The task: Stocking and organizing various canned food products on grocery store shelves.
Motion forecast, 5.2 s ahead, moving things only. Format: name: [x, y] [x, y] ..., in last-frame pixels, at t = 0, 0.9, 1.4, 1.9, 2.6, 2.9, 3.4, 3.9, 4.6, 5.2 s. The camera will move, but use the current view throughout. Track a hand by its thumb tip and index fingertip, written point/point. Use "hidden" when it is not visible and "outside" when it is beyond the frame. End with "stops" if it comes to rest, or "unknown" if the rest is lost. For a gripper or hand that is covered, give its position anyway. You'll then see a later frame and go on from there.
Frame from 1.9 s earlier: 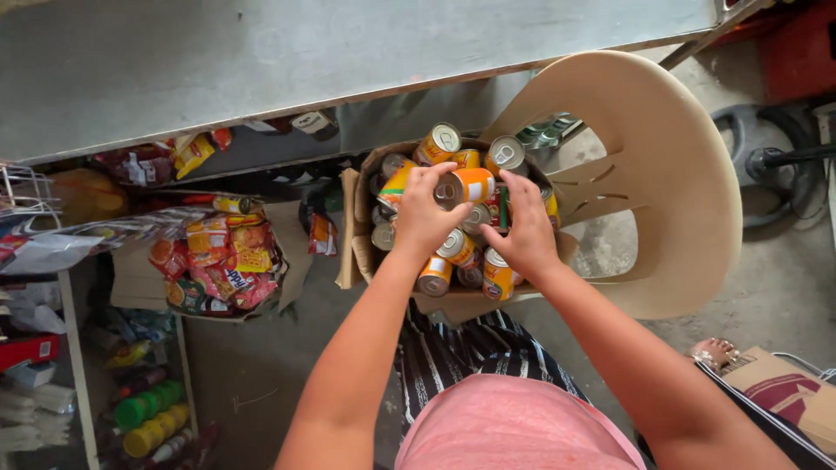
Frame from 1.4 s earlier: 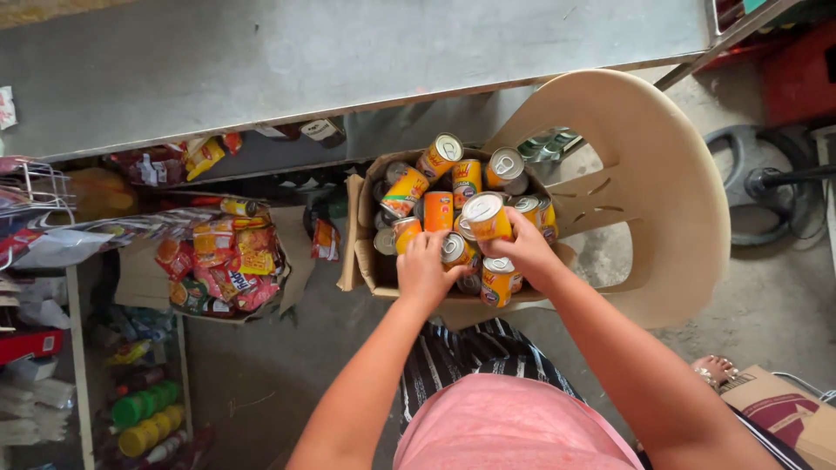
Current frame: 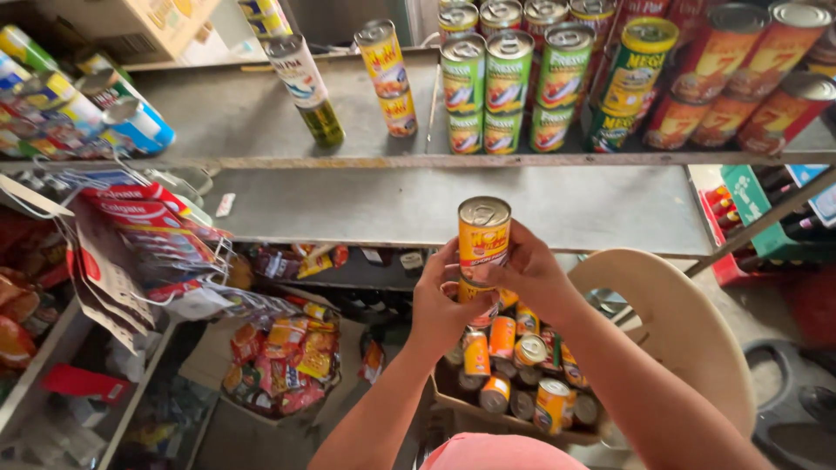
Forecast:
yellow-orange Wow Ulam can: [478, 303] [394, 169] [388, 134] [389, 120] [388, 100] [386, 94] [381, 91] [381, 94] [383, 97] [367, 77]
yellow Wow Ulam can: [483, 238] [391, 103] [385, 74] [383, 65] [378, 49] [378, 45] [372, 43] [371, 47] [375, 50] [356, 39]
yellow Wow Ulam can: [381, 57] [381, 57] [381, 57] [377, 43] [386, 1] outside outside outside outside outside
yellow Wow Ulam can: [397, 114] [397, 114] [397, 114] [389, 98] [401, 68] [406, 55] [415, 33] [376, 15] [361, 32] [361, 32]
left hand: [496, 296]/[462, 239] [402, 160]/[393, 115] [384, 124]/[358, 89] [383, 105]/[371, 71] [396, 74]/[385, 51] [401, 53]/[406, 49] [379, 56]/[400, 53] [325, 37]/[371, 37] [371, 57]/[387, 63] [381, 87]/[363, 59]
right hand: [480, 270]/[477, 231] [399, 177]/[411, 128] [385, 142]/[406, 86] [386, 127]/[403, 81] [381, 109]/[409, 67] [377, 103]/[405, 62] [377, 102]/[403, 57] [379, 108]/[401, 62] [382, 112]/[404, 62] [377, 120]/[401, 72]

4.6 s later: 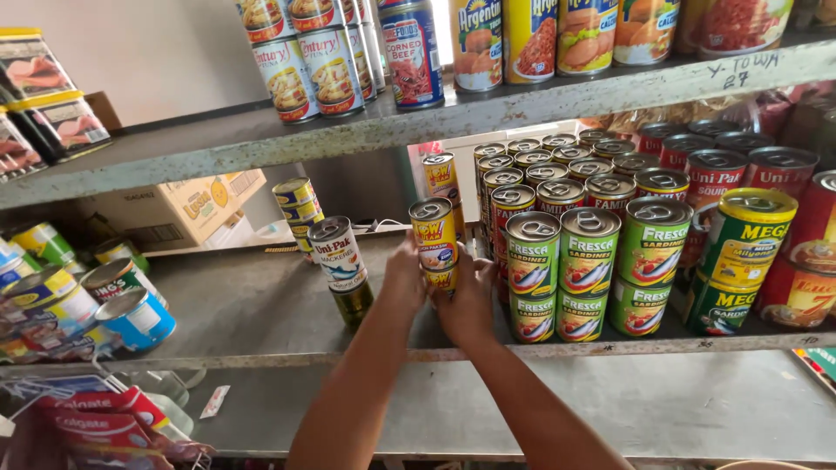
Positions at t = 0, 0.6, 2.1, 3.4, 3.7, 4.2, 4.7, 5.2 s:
yellow-orange Wow Ulam can: [440, 278] [417, 256] [435, 226] stops
yellow Wow Ulam can: [434, 234] [408, 223] [419, 182] stops
white Uni-Pak mackerel can: [338, 252] [338, 252] [338, 252] [528, 373] [632, 451] [603, 411] [584, 407] [583, 416]
dark green can: [353, 302] [353, 302] [353, 302] [489, 419] [544, 460] [544, 410] [548, 406] [547, 420]
left hand: [415, 235]/[429, 240] [429, 264]/[410, 238] [419, 292]/[414, 274] [519, 422]/[487, 366] outside/[532, 436] [562, 420]/[531, 389] [555, 424]/[526, 387] outside
right hand: [433, 290]/[459, 242] [425, 298]/[450, 250] [431, 300]/[429, 260] [508, 413]/[521, 361] outside/[626, 449] [580, 427]/[609, 400] [578, 427]/[602, 394] outside

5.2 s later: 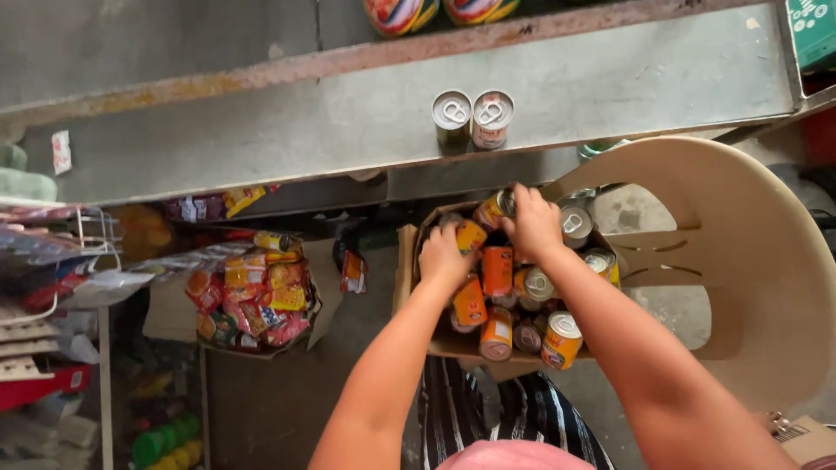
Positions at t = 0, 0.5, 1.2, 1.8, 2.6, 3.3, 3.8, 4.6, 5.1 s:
yellow Wow Ulam can with green stripe: [466, 236] [463, 251] [515, 324] [280, 192] outside outside outside hidden hidden
yellow Wow Ulam mechado can: [495, 209] [543, 221] [600, 407] [94, 19] outside outside outside hidden hidden
orange-backed Wow Ulam can: [496, 270] [496, 270] [496, 270] [496, 270] [496, 270] [496, 270] [496, 270] [496, 270] [508, 286]
yellow Wow Ulam menudo can: [533, 285] [533, 285] [533, 285] [533, 285] [533, 285] [533, 285] [533, 285] [533, 285] [539, 306]
left hand: [477, 251]/[457, 223] [474, 274]/[454, 238] [541, 412]/[513, 304] [295, 228]/[176, 93] outside outside outside [455, 288]/[464, 259] [519, 313]/[500, 266]
right hand: [502, 221]/[514, 184] [544, 228]/[580, 177] [656, 429]/[686, 204] [257, 244]/outside outside outside outside [515, 279]/[488, 256] [546, 344]/[547, 291]

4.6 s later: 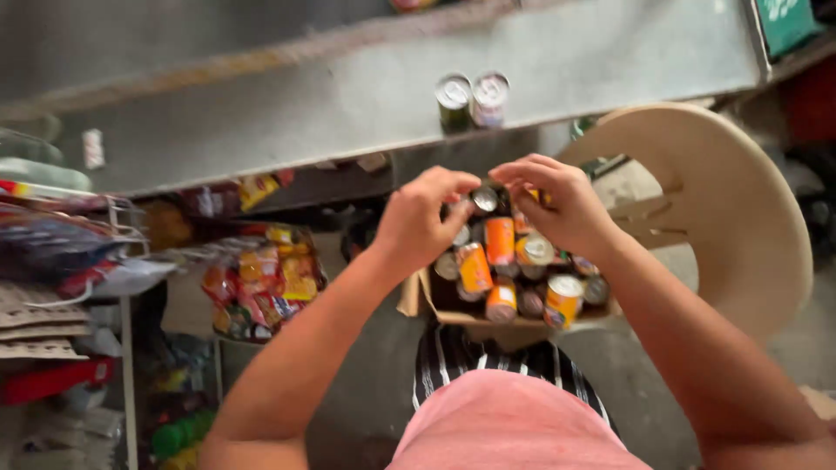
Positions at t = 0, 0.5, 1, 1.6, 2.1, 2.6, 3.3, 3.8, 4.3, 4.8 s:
orange-backed Wow Ulam can: [500, 242] [516, 242] [521, 233] [536, 251] [532, 275] [490, 268] outside outside outside outside
yellow Wow Ulam menudo can: [534, 251] [548, 258] [564, 243] [609, 197] [570, 214] [504, 185] outside outside outside outside
left hand: [468, 208]/[475, 184] [524, 261]/[506, 221] [531, 257]/[513, 213] [553, 263]/[535, 204] [554, 296]/[540, 221] [522, 271]/[479, 209] outside outside outside outside
right hand: [517, 201]/[494, 182] [548, 284]/[548, 235] [568, 260]/[575, 217] [652, 184]/[619, 154] [622, 218]/[595, 128] [545, 209]/[542, 110] outside outside outside outside

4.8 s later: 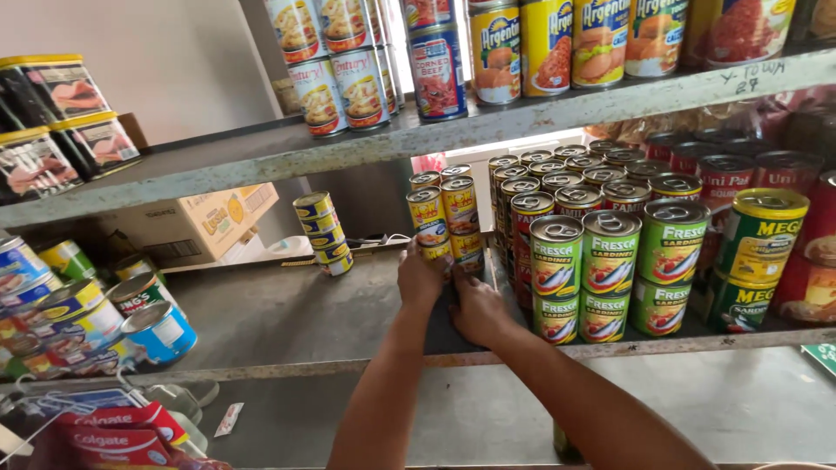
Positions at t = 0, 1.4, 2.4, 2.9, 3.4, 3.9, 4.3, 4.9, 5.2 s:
orange-backed Wow Ulam can: [436, 252] hidden hidden hidden hidden hidden [430, 274] stops
yellow Wow Ulam menudo can: [427, 215] hidden hidden hidden hidden hidden hidden [425, 234] [425, 234]
left hand: [448, 258]/[416, 236] outside outside outside outside outside outside outside outside
right hand: [453, 304]/[459, 264] outside outside outside outside outside outside outside/[708, 455] outside/[665, 426]

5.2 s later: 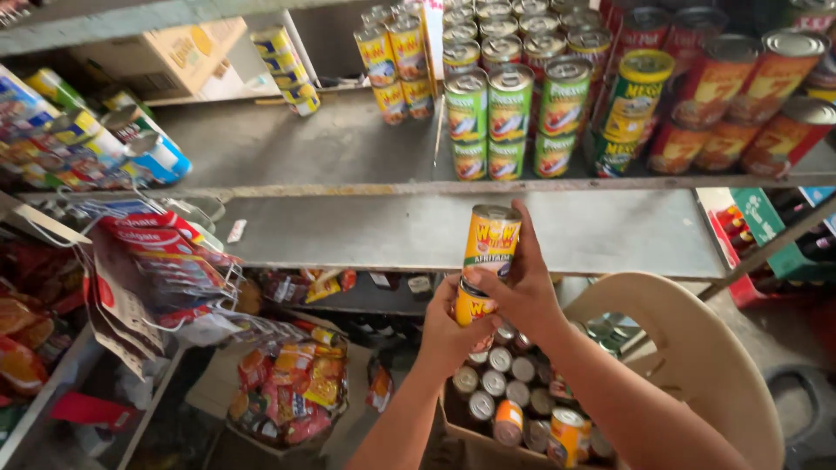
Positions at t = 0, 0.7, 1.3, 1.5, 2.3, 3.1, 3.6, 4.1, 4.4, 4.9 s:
orange-yellow Wow Ulam can: [475, 313] [389, 194] [382, 120] [389, 115] [401, 104] [401, 110] hidden hidden hidden hidden
yellow Wow Ulam afritada can: [491, 243] [388, 127] [377, 71] [385, 69] [399, 58] [389, 59] hidden hidden hidden hidden
orange-yellow Wow Ulam can with barcode: [508, 423] [508, 423] [508, 423] [508, 423] [508, 423] [508, 423] [508, 423] [526, 437] [517, 436] [499, 364]
yellow-orange Wow Ulam can: [566, 436] [566, 436] [566, 436] [566, 436] [566, 436] [566, 436] [566, 436] outside [571, 457] [564, 360]
left hand: [498, 316]/[478, 286] [409, 194]/[399, 164] [392, 118]/[386, 101] [392, 111]/[388, 96] [390, 96]/[394, 84] [411, 173]/[407, 156] [520, 393]/[516, 369] [544, 461]/[536, 426] [525, 437]/[508, 413] [485, 364]/[497, 336]
right hand: [474, 275]/[514, 202] [389, 172]/[420, 105] [386, 111]/[406, 65] [393, 108]/[414, 65] [407, 100]/[429, 75] [478, 242]/[476, 218] [546, 351]/[541, 340] [573, 467]/[573, 421] [577, 469]/[564, 421] [572, 362]/[563, 321]

